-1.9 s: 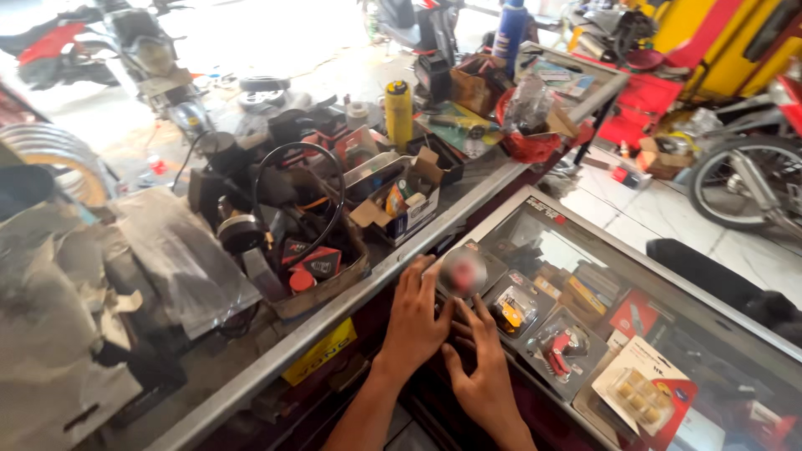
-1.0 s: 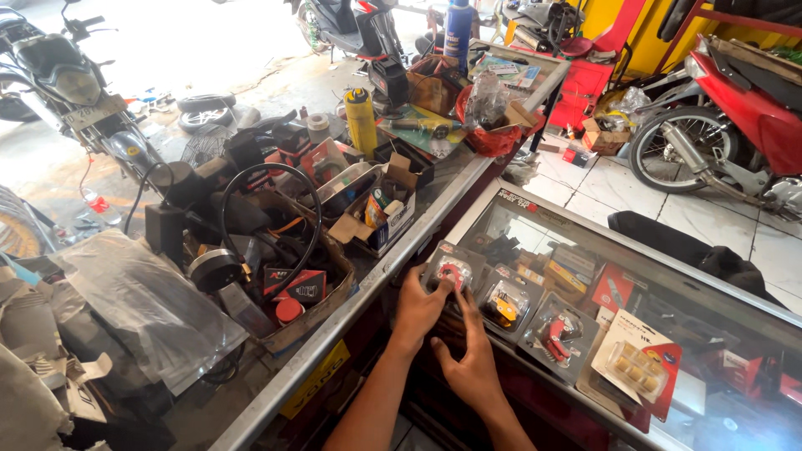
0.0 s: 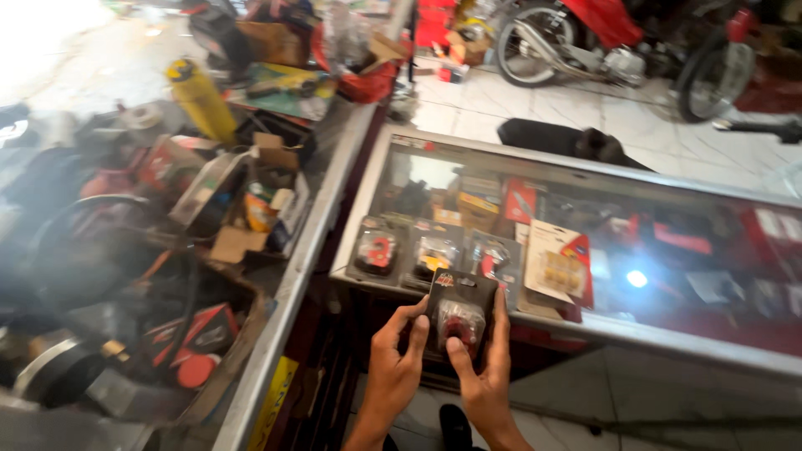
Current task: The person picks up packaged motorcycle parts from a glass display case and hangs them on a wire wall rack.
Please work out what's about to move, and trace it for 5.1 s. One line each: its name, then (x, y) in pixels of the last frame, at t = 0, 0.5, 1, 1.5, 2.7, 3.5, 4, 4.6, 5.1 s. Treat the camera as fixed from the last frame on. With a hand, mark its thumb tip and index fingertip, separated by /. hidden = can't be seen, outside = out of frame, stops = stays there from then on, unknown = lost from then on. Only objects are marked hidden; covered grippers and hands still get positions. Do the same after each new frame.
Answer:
black blister pack with red part: (460, 318) (556, 355) outside outside outside outside outside outside outside
left hand: (426, 318)/(430, 298) (523, 336)/(526, 327) outside outside outside outside outside outside outside
right hand: (453, 340)/(497, 288) (562, 384)/(602, 319) outside outside outside outside outside outside outside

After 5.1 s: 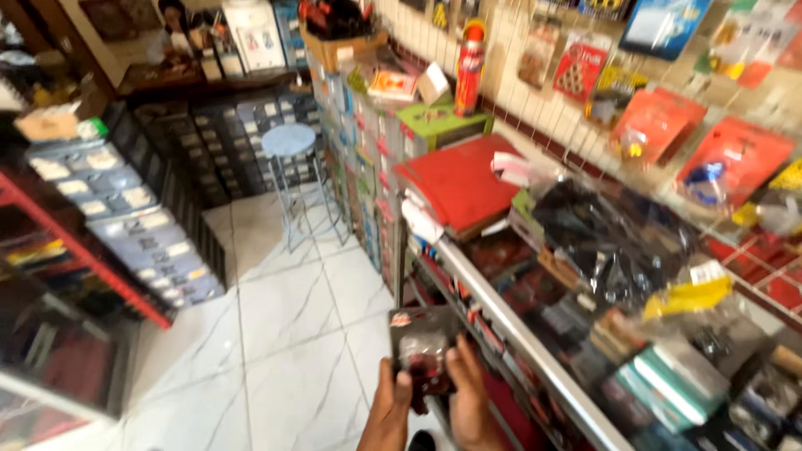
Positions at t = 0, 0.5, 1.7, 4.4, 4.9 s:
black blister pack with red part: (424, 352) (424, 213) (557, 8) outside outside
left hand: (406, 373)/(413, 369) (410, 225)/(407, 223) (520, 15)/(538, 17) unknown
right hand: (455, 355)/(447, 332) (428, 225)/(431, 207) (557, 33)/(602, 19) outside unknown

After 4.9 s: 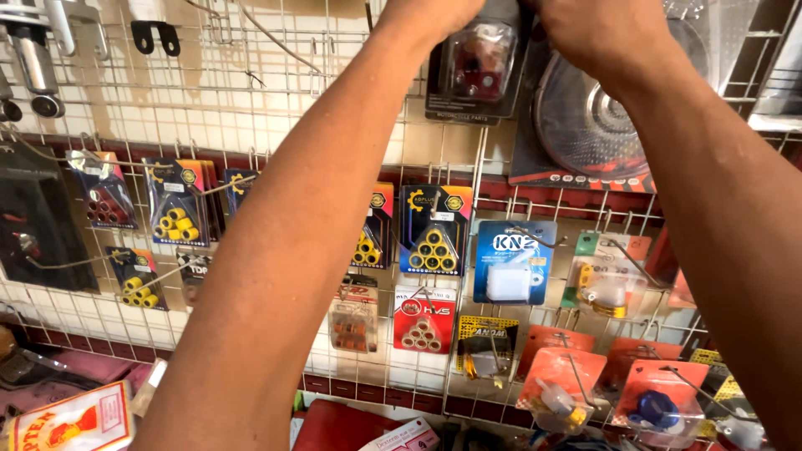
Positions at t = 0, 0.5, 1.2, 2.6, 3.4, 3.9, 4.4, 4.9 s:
black blister pack with red part: (480, 52) (473, 63) (472, 66) (472, 60) (475, 74) (475, 74) (475, 74) hidden

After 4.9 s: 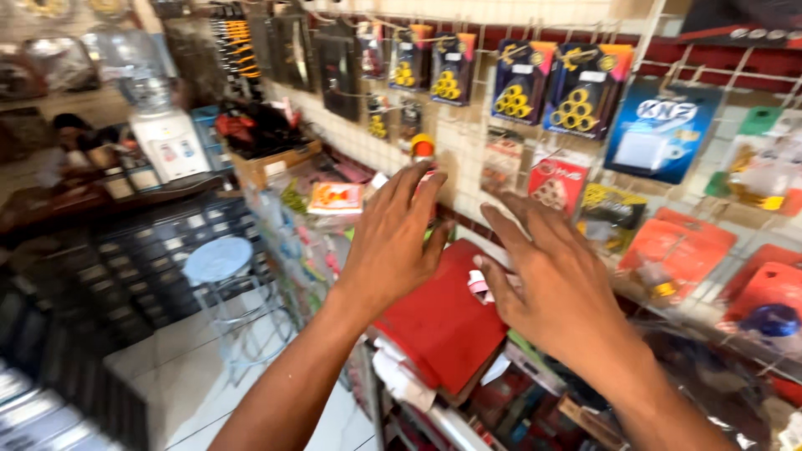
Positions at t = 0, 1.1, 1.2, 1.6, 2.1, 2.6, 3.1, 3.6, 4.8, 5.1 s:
left hand: (444, 226)/(438, 174) outside outside outside unknown
right hand: (490, 267)/(489, 202) outside outside outside unknown

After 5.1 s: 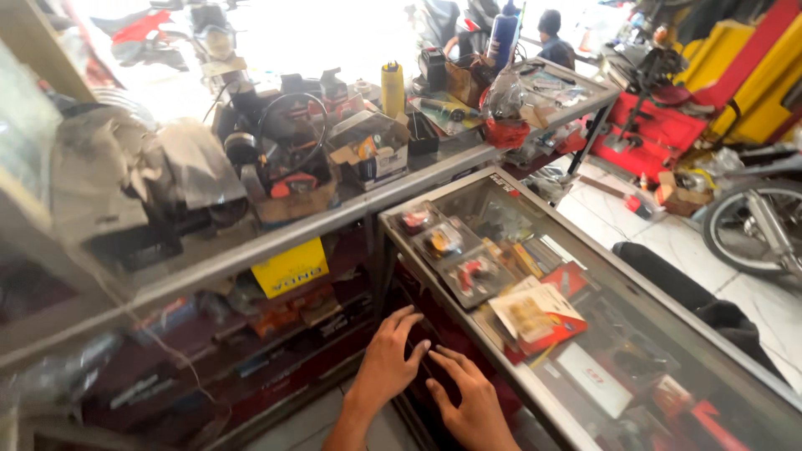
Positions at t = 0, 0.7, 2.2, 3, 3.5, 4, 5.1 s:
black blister pack with red part: (415, 220) (415, 220) (422, 221) (396, 223) (433, 293) outside outside
left hand: (426, 344)/(418, 317) (389, 211)/(389, 197) (407, 209)/(406, 195) (374, 195)/(384, 188) (407, 239)/(427, 231) (542, 421)/(571, 433) outside
right hand: (430, 385)/(433, 354) (359, 262)/(373, 234) (370, 228)/(406, 196) (355, 221)/(394, 205) (438, 285)/(448, 277) outside outside

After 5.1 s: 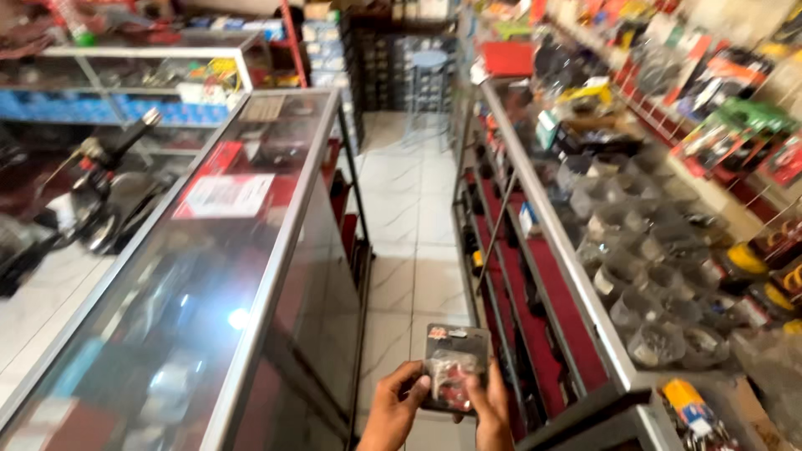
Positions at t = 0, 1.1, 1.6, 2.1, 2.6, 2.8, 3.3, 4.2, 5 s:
black blister pack with red part: (455, 370) (419, 237) (457, 170) (471, 140) (459, 102) (448, 92) (439, 77) (474, 52) (510, 73)
left hand: (428, 380)/(432, 372) (420, 216)/(421, 214) (462, 148)/(458, 153) (470, 120)/(471, 125) (459, 86)/(461, 89) (448, 77)/(449, 81) (438, 64)/(439, 68) (476, 43)/(475, 45) (507, 60)/(506, 64)
right hand: (473, 375)/(468, 352) (422, 245)/(432, 230) (455, 177)/(464, 162) (479, 133)/(478, 135) (469, 93)/(468, 94) (458, 84)/(458, 84) (447, 70)/(448, 71) (481, 50)/(481, 52) (521, 79)/(523, 84)

